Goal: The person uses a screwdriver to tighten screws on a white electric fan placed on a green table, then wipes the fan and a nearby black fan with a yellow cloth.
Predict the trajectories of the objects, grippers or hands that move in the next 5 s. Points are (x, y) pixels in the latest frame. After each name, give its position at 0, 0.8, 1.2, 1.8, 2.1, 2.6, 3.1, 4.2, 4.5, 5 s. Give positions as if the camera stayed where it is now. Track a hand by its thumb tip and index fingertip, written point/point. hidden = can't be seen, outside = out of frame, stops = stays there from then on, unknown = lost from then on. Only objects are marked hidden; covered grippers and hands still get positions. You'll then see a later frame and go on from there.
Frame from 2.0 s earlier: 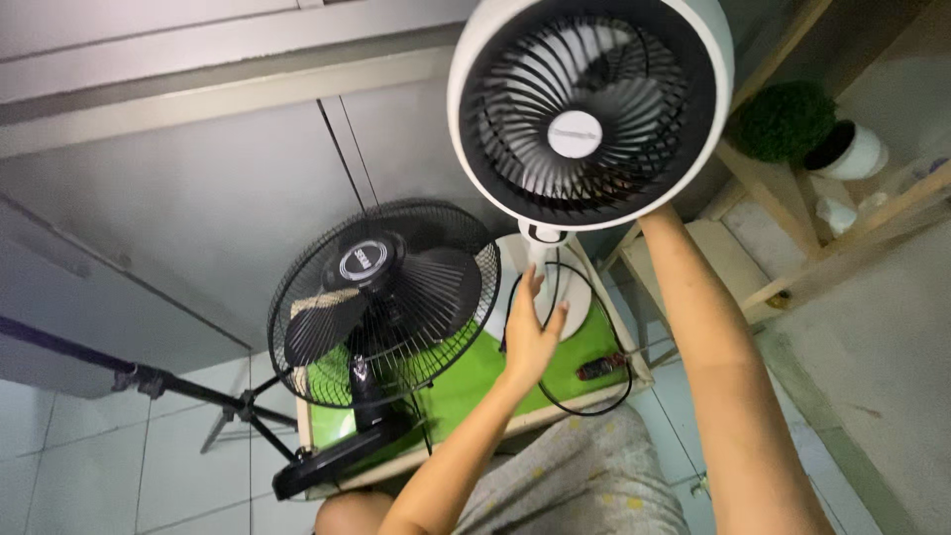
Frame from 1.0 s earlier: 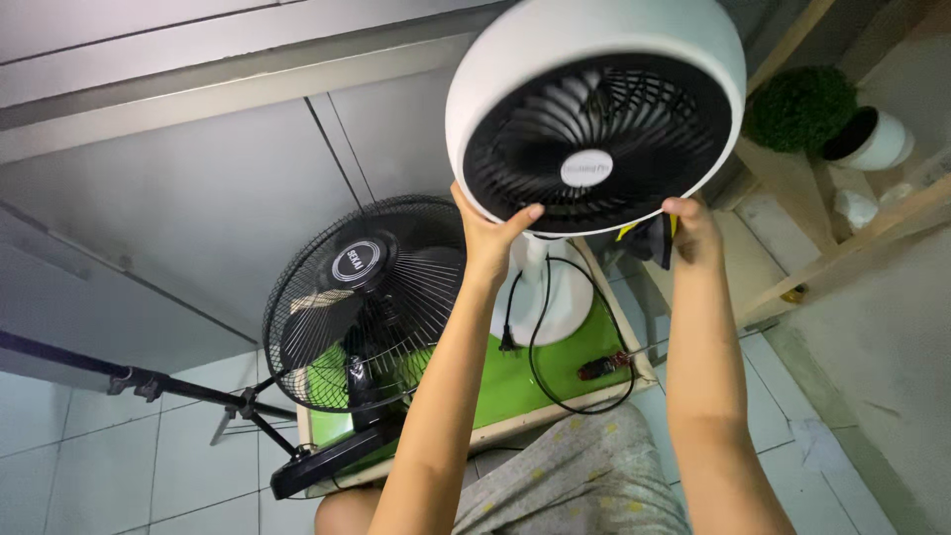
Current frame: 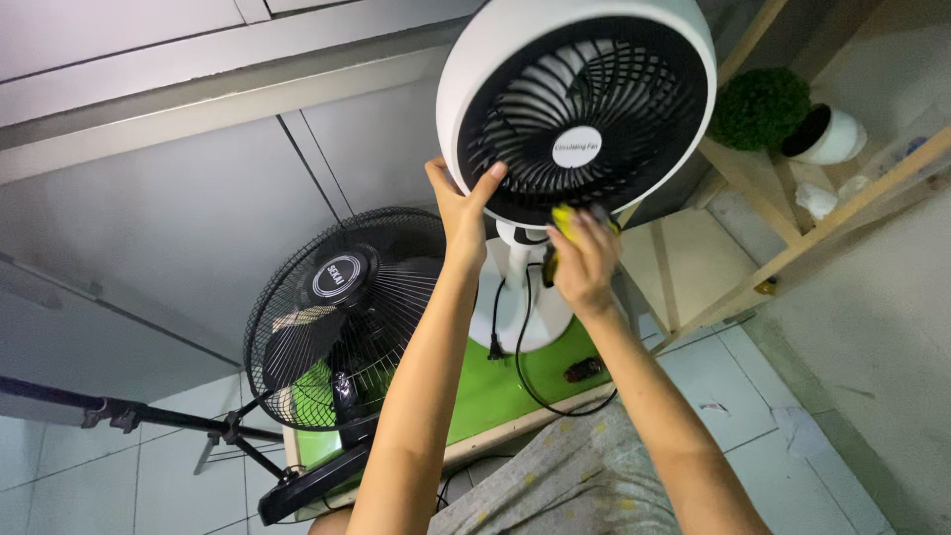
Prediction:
white circulating fan: (574, 140) (589, 117) (582, 122) (589, 122) (601, 159) stops
black wire-grille fan: (354, 336) (354, 336) (354, 336) (354, 336) (354, 336) (381, 312) (388, 311) (395, 353) (399, 345) (394, 339)
yellow and gray cloth: (568, 235) (524, 236) (520, 233) (570, 172) (568, 235) (535, 306) (490, 330) (433, 332) (471, 339) (394, 231)
left hand: (499, 166)/(461, 157) (511, 137)/(473, 152) (498, 146)/(473, 155) (494, 162)/(477, 157) (507, 195)/(479, 159) (380, 236)/(358, 234) (313, 321)/(296, 336) (372, 349)/(316, 309) (380, 338)/(322, 298) (380, 314)/(350, 285)
right hand: (554, 239)/(554, 229) (511, 234)/(538, 199) (519, 235)/(525, 199) (554, 198)/(549, 159) (548, 252)/(551, 225) (530, 280)/(537, 273) (492, 288)/(486, 294) (416, 379)/(401, 351) (464, 367)/(453, 344) (375, 254)/(375, 226)

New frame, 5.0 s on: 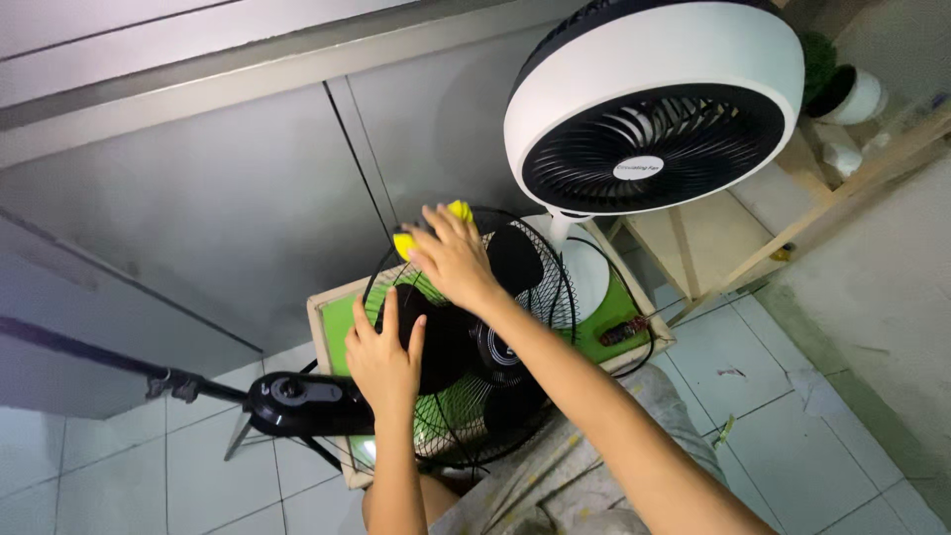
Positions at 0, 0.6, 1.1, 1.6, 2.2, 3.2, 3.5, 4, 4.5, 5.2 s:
yellow and gray cloth: (431, 229) (480, 234) (486, 265) (492, 336) (433, 336) (403, 382) (441, 355) (419, 318) (460, 329) (447, 418)
left hand: (422, 317)/(389, 288) (412, 316)/(360, 294) (405, 359)/(366, 318) (407, 364)/(373, 327) (352, 352)/(357, 331) (377, 351)/(379, 333) (369, 351)/(378, 336) (377, 355)/(378, 338) (381, 370)/(392, 350) (381, 382)/(399, 358)
right hand: (411, 253)/(408, 224) (480, 251)/(486, 243) (495, 270)/(490, 246) (497, 365)/(479, 348) (432, 379)/(402, 371) (419, 346)/(398, 338) (467, 320)/(455, 315) (448, 304)/(444, 289) (480, 321)/(492, 319) (465, 413)/(468, 416)

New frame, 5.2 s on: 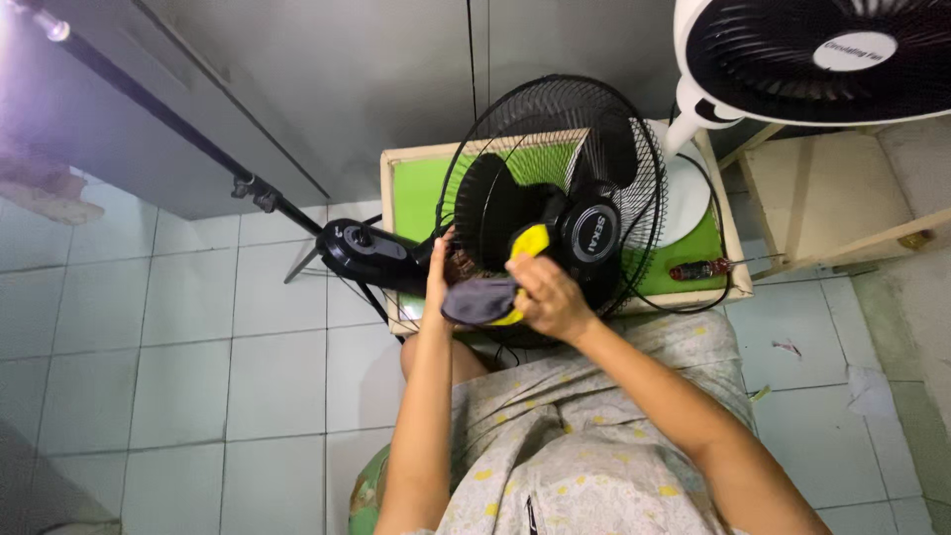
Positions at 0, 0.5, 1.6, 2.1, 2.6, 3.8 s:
yellow and gray cloth: (499, 285) (366, 180) (348, 235) (349, 247) (362, 255) (356, 244)
left hand: (437, 241)/(458, 226) (351, 256)/(341, 252) (323, 266)/(327, 250) stops
right hand: (516, 289)/(520, 290) (392, 199)/(389, 179) (359, 237)/(366, 214) (361, 252)/(368, 224) (361, 260)/(372, 244) (345, 236)/(358, 222)

